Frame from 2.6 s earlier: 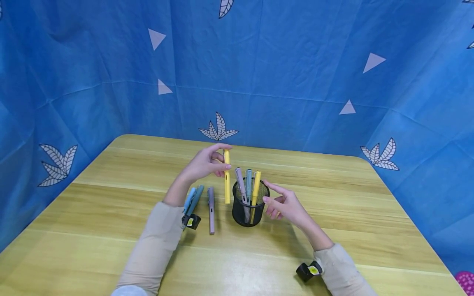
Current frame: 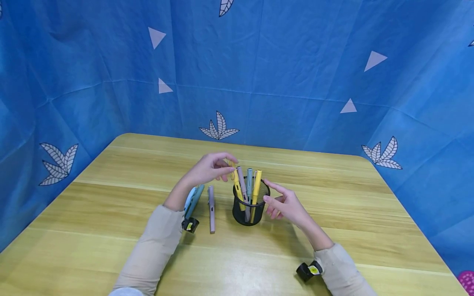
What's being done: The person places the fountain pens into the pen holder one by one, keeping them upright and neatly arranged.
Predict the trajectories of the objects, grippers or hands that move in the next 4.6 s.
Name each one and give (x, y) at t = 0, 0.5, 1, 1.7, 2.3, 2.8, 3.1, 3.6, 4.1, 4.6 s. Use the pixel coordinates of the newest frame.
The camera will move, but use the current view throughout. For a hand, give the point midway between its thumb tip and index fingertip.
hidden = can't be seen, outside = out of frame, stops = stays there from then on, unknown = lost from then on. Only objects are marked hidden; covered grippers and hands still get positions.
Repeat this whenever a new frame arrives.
left hand: (238, 166) (238, 170) (239, 171) (242, 176) (241, 177) (237, 169) (231, 167) (224, 166) (218, 170) (213, 172)

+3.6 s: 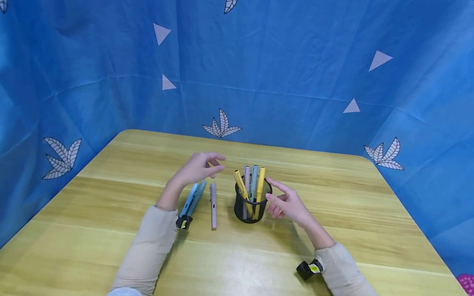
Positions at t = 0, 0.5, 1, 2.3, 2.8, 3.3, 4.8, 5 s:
left hand: (227, 164) (221, 168) (215, 170) (200, 184) (198, 185) stops

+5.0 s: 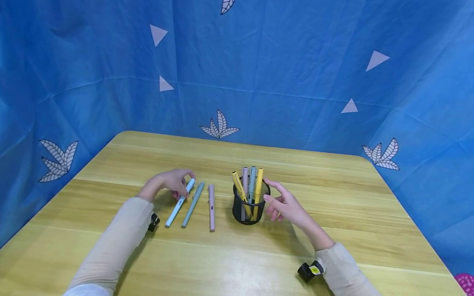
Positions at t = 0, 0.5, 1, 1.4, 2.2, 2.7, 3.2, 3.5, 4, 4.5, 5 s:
light blue fountain pen: (181, 202) (185, 195) (191, 189) (198, 183) (208, 176) (214, 170) (219, 166) (222, 164) (225, 165) (229, 165) (233, 174)
left hand: (194, 189) (201, 179) (206, 172) (209, 167) (216, 158) (218, 151) (221, 146) (222, 145) (224, 146) (229, 146) (231, 153)

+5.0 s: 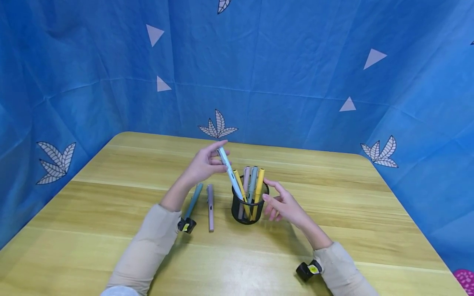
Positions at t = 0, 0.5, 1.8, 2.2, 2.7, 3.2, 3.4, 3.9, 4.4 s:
light blue fountain pen: (231, 174) (235, 181) (243, 192) stops
left hand: (229, 153) (234, 161) (244, 172) (243, 169) (239, 167) (233, 162) (232, 163) (229, 165) (224, 167)

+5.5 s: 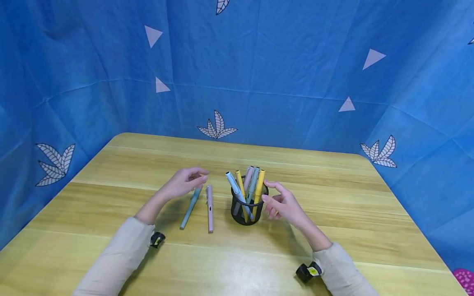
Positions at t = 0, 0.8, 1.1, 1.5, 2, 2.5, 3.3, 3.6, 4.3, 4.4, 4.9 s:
left hand: (210, 175) (203, 181) (200, 184) (201, 187) (201, 189) (203, 190) (203, 191) (202, 192) (199, 190) stops

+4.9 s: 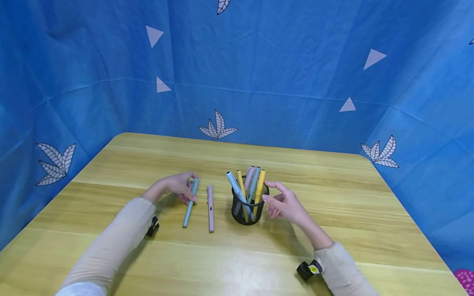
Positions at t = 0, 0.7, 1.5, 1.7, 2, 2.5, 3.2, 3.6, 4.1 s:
gray-green fountain pen: (191, 202) (195, 195) (199, 187) (201, 184) (203, 183) (209, 180) (218, 178) (224, 177) (230, 174)
left hand: (201, 189) (204, 180) (209, 171) (211, 168) (215, 165) (220, 162) (224, 157) (229, 154) (231, 151)

